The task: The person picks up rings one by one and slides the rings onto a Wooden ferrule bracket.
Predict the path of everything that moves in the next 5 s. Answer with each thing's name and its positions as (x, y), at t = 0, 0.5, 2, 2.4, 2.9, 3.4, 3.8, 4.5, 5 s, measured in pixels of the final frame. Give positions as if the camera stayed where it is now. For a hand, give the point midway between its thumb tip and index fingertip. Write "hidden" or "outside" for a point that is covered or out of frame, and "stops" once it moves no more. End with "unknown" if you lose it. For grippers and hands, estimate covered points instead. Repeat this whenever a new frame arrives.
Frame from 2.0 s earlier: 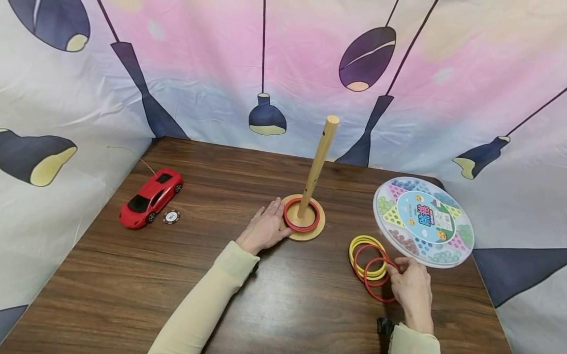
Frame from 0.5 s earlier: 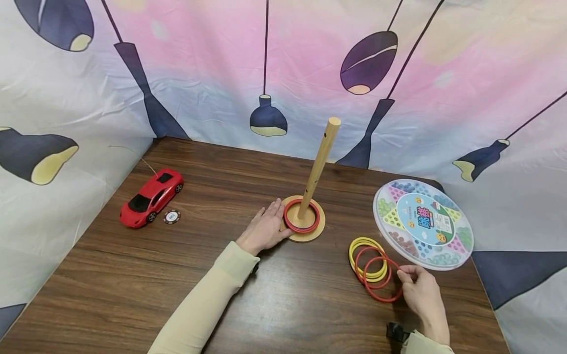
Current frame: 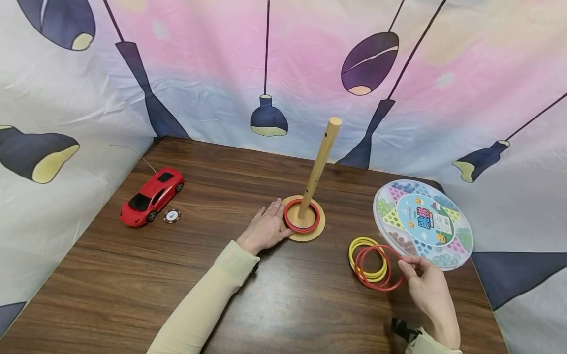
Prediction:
red plastic ring: (382, 267) (372, 234) (338, 145) (327, 131) (320, 131) (319, 148) (316, 171) (310, 192) (308, 201)
right hand: (395, 262) (385, 230) (354, 154) (343, 145) (334, 146) (329, 160) (325, 179) (317, 197) (315, 204)

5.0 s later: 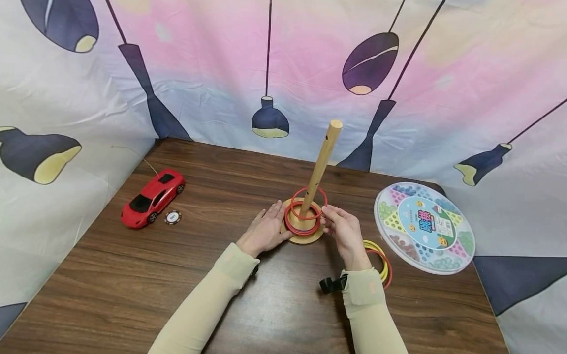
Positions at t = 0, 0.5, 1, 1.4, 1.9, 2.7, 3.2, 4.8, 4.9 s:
right hand: (316, 207) (316, 210) (315, 213) (313, 215) (313, 217) (310, 213) (314, 214) (388, 270) (387, 271)

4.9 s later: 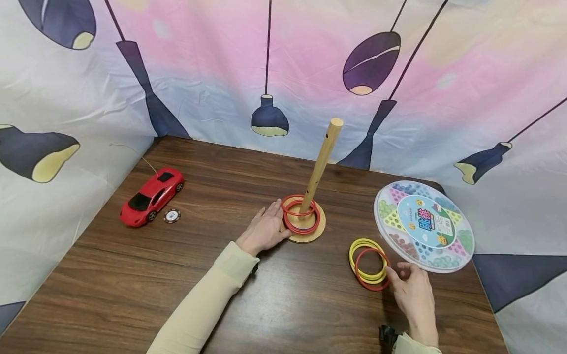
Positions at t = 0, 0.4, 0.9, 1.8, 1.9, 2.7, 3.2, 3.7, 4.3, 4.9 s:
red plastic ring: (373, 269) (373, 269) (373, 269) (371, 270) (371, 271) (372, 272) (373, 272) (377, 274) (376, 270) (368, 219)
right hand: (386, 269) (385, 271) (384, 273) (378, 272) (375, 274) (380, 270) (386, 272) (390, 274) (391, 266) (383, 218)

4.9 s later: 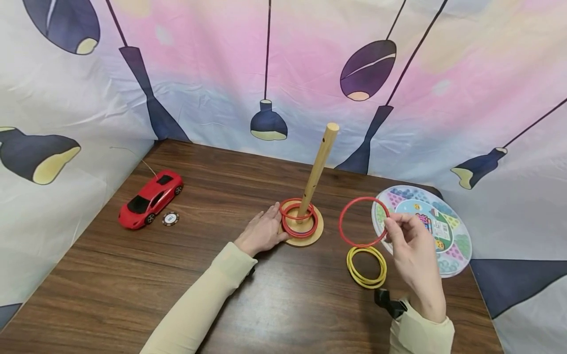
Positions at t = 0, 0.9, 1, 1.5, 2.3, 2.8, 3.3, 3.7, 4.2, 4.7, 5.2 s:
red plastic ring: (364, 222) (337, 149) (334, 144) (325, 131) (312, 153) (308, 180) (306, 203) (304, 215) (303, 219) stops
right hand: (380, 221) (355, 154) (351, 149) (341, 141) (325, 160) (320, 184) (316, 204) (314, 215) (311, 221) stops

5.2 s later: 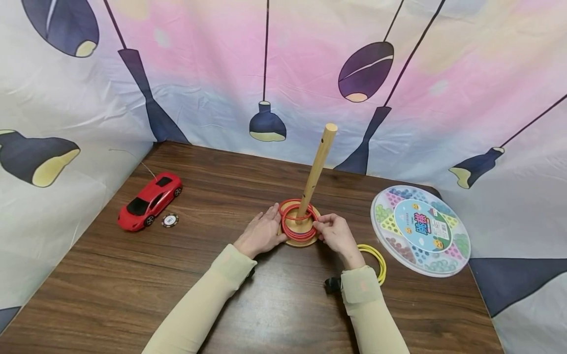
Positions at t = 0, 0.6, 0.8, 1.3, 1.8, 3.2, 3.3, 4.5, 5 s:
right hand: (309, 222) (308, 221) (311, 222) (330, 223) (370, 239) (385, 271) (384, 270) (380, 269) (376, 270)

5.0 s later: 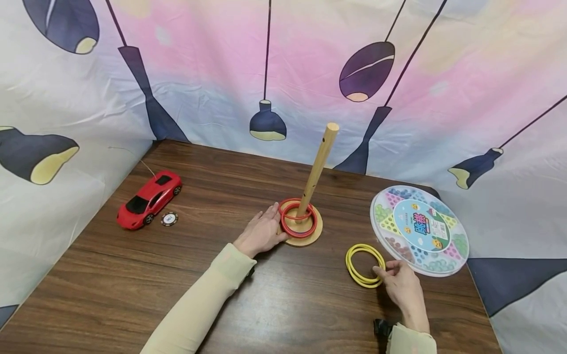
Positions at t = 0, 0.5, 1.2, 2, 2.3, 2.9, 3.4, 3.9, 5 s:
yellow plastic ring: (365, 264) (365, 264) (365, 263) (366, 260) (366, 254) (368, 231) (366, 205) (346, 173) (337, 138)
right hand: (376, 269) (377, 271) (378, 270) (378, 264) (379, 259) (382, 235) (379, 209) (362, 176) (353, 143)

